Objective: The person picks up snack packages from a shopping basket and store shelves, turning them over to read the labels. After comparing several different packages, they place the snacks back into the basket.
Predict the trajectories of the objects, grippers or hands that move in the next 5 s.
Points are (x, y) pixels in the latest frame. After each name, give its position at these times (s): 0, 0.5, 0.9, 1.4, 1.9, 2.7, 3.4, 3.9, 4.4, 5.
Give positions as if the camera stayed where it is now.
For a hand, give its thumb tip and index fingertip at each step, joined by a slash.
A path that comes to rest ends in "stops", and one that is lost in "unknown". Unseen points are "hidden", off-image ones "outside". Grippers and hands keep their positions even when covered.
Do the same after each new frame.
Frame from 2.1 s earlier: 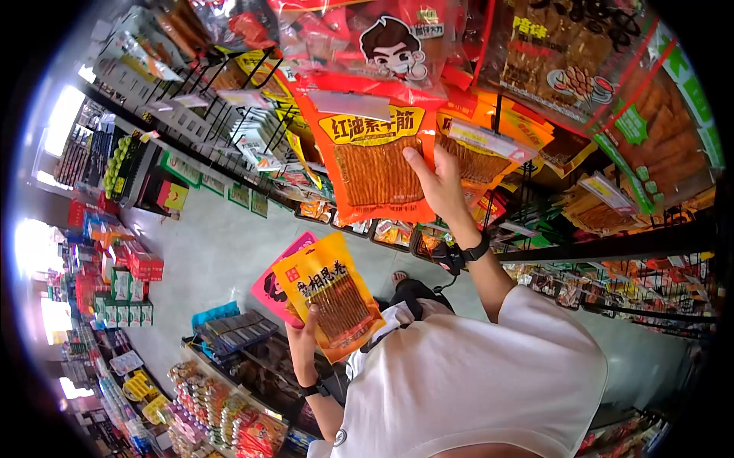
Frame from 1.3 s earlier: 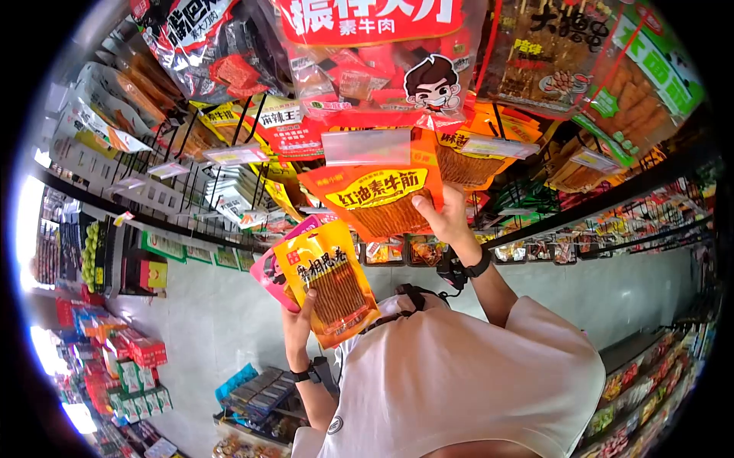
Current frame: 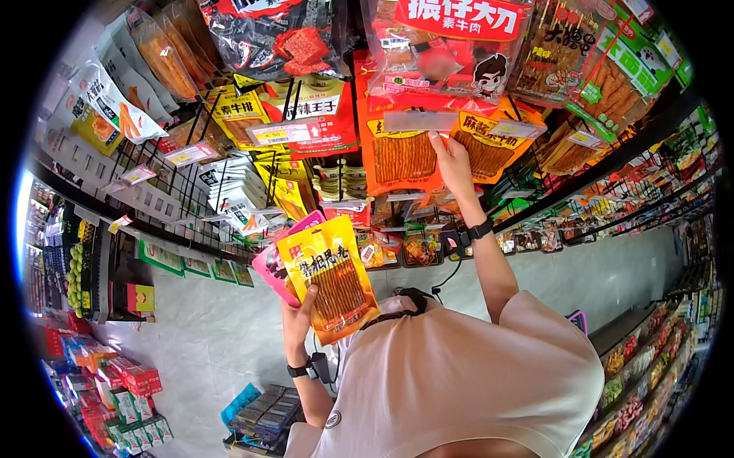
yellow snack packet with black lettering: (329, 281) (344, 274) (397, 271) (495, 264) (553, 274) (607, 246) (603, 218) (605, 221) (598, 242) (579, 275)
pink snack packet with cartoon girl: (274, 268) (285, 255) (339, 266) (435, 294) (519, 290) (583, 239) (584, 226) (601, 253) (588, 266) (549, 311)
left hand: (314, 283)/(308, 272) (324, 279)/(318, 266) (372, 283)/(370, 268) (439, 293)/(436, 283) (529, 296)/(527, 286) (593, 250)/(590, 244) (593, 231)/(589, 225) (604, 242)/(600, 238) (594, 259)/(589, 260) (551, 308)/(546, 304)
right hand: (434, 130)/(432, 142) (406, 244)/(407, 234) (424, 272)/(429, 266) (514, 270)/(512, 261) (568, 280)/(563, 273) (613, 258)/(615, 252) (615, 225)/(613, 220) (613, 228)/(611, 217) (606, 243)/(602, 238) (591, 277)/(586, 273)

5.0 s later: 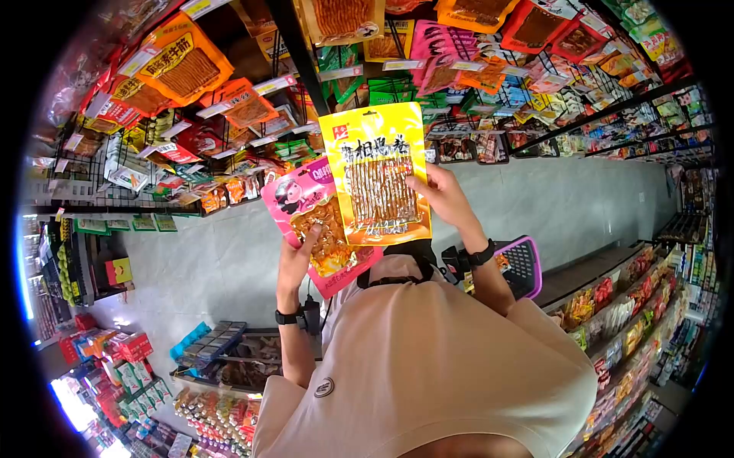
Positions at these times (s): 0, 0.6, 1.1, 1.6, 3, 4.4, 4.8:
yellow snack packet with black lettering: (377, 175) (388, 162) (417, 124) (378, 144) (297, 213) (293, 208) (255, 229)
pink snack packet with cartoon girl: (321, 229) (333, 216) (378, 167) (340, 187) (261, 245) (253, 239) (225, 257)
left hand: (315, 224)/(320, 219) (335, 211)/(335, 202) (388, 161)/(386, 154) (359, 178)/(355, 174) (279, 243)/(282, 235) (277, 233)/(276, 222) (243, 254)/(245, 243)
right hand: (406, 178)/(403, 171) (420, 161)/(415, 153) (443, 121)/(440, 121) (408, 135)/(402, 130) (325, 216)/(318, 201) (325, 207)/(319, 193) (279, 226)/(279, 212)

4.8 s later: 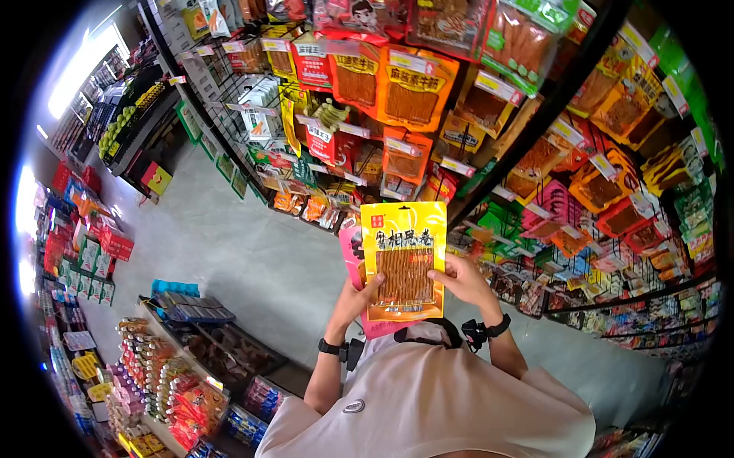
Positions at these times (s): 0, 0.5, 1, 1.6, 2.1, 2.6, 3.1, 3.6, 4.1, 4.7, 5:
yellow snack packet with black lettering: (404, 261) (332, 237) (246, 203) (237, 160) (275, 139) (273, 166) (317, 165) (369, 200) (482, 239) (545, 266) (556, 243)
pink snack packet with cartoon girl: (356, 263) (298, 266) (220, 232) (208, 178) (226, 153) (233, 158) (284, 211) (342, 255) (452, 285) (519, 281) (548, 270)
left hand: (381, 273)/(380, 265) (318, 258)/(320, 254) (237, 223)/(239, 224) (224, 176)/(225, 176) (217, 152)/(223, 149) (223, 155)/(232, 157) (269, 204)/(279, 200) (332, 245)/(334, 237) (441, 275)/(443, 269) (515, 272)/(508, 266) (537, 266)/(531, 261)
right hand: (429, 271)/(429, 261) (357, 232)/(358, 225) (270, 197)/(274, 191) (256, 156)/(264, 152) (282, 144)/(291, 134) (272, 175)/(285, 161) (294, 226)/(315, 202) (362, 283)/(366, 266) (469, 304)/(476, 297) (548, 281)/(550, 277) (574, 261)/(573, 257)

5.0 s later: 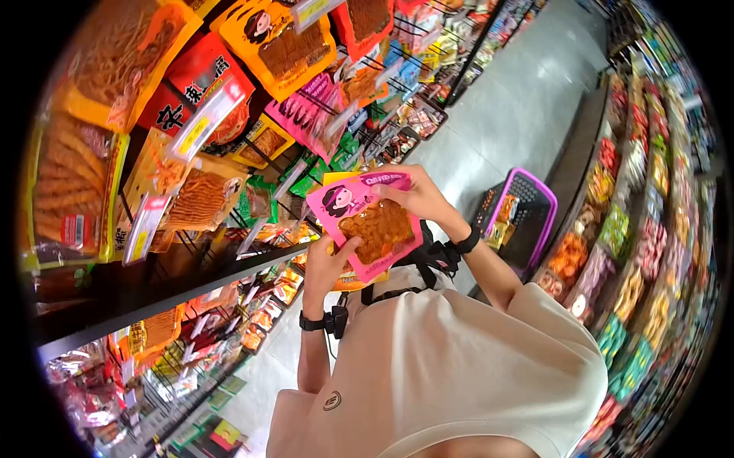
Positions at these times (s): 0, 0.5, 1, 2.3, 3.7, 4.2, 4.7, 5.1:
yellow snack packet with black lettering: (342, 177) (369, 207) (374, 209) (335, 237) (374, 194) (400, 182) (379, 177) (364, 187)
pink snack packet with cartoon girl: (369, 226) (393, 130) (346, 132) (329, 116) stops
left hand: (357, 236)/(349, 233) (369, 210)/(368, 205) (375, 211)/(372, 205) (336, 246)/(318, 242) (279, 172)/(263, 161) (329, 182)/(331, 176) (364, 200)/(356, 193) (347, 212)/(332, 201)
right hand: (376, 184)/(370, 173) (375, 125)/(369, 123) (342, 124)/(333, 118) (368, 145)/(365, 144) (373, 168)/(372, 164) (406, 159)/(402, 154) (398, 146)/(385, 138) (384, 152)/(363, 137)

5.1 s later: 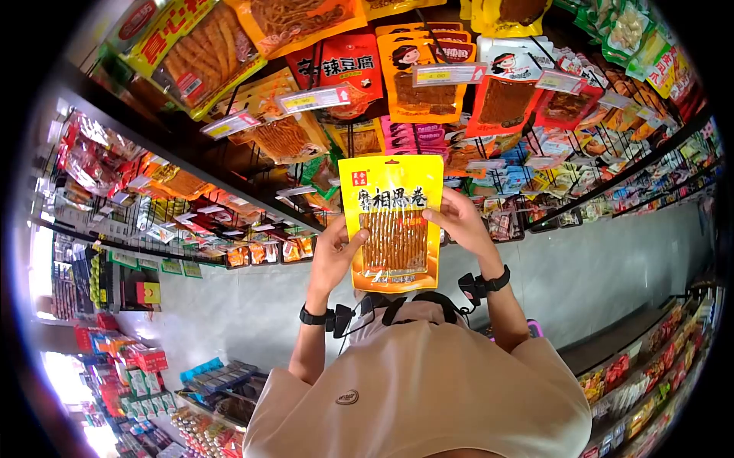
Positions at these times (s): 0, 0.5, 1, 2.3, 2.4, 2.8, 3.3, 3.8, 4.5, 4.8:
yellow snack packet with black lettering: (392, 223) (351, 232) (342, 228) (391, 195) (399, 192) (459, 199) (565, 135) (546, 53) (486, 152) (447, 211)
left hand: (367, 230)/(364, 214) (330, 244)/(324, 233) (320, 234)/(316, 222) (360, 201)/(362, 182) (369, 198)/(371, 179) (425, 199)/(425, 181) (428, 209)/(436, 183) (404, 237)/(408, 222) (445, 220)/(441, 204) (424, 236)/(418, 234)
right hand: (425, 212)/(420, 190) (379, 217)/(374, 194) (372, 209)/(371, 179) (434, 187)/(439, 154) (444, 183)/(449, 155) (509, 169)/(505, 157) (596, 102)/(587, 84) (571, 15)/(559, 9) (533, 100)/(516, 89) (476, 199)/(474, 172)

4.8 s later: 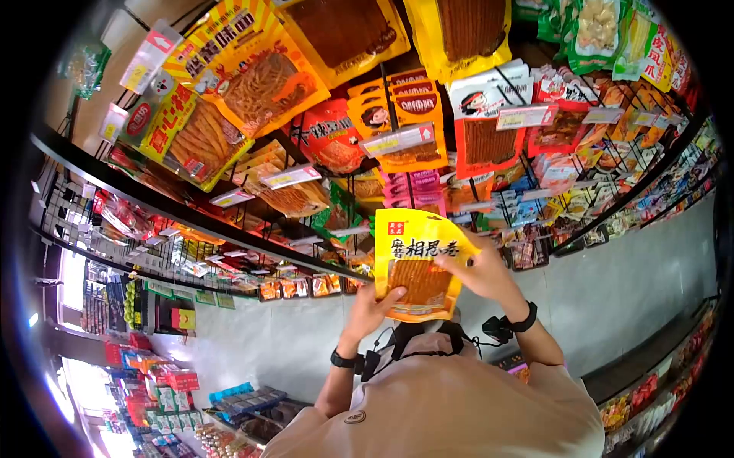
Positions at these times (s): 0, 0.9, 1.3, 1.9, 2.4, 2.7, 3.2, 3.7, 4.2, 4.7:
yellow snack packet with black lettering: (421, 264) (406, 318) (357, 348) (334, 387) (312, 385) (306, 388) (310, 389) (316, 391) (326, 385) (355, 383)
left hand: (403, 287)/(401, 284) (384, 333)/(382, 332) (342, 358)/(345, 355) (323, 393)/(327, 393) (306, 396)/(315, 394) (299, 393)/(295, 379) (306, 404)/(291, 377) (312, 399)/(293, 376) (317, 390)/(321, 378) (340, 390)/(344, 374)
right hand: (441, 255)/(442, 227) (428, 319)/(429, 303) (379, 348)/(385, 327) (350, 389)/(356, 373) (335, 397)/(336, 382) (326, 401)/(327, 388) (331, 407)/(332, 398) (331, 406)/(333, 395) (345, 399)/(347, 385) (370, 397)/(378, 378)

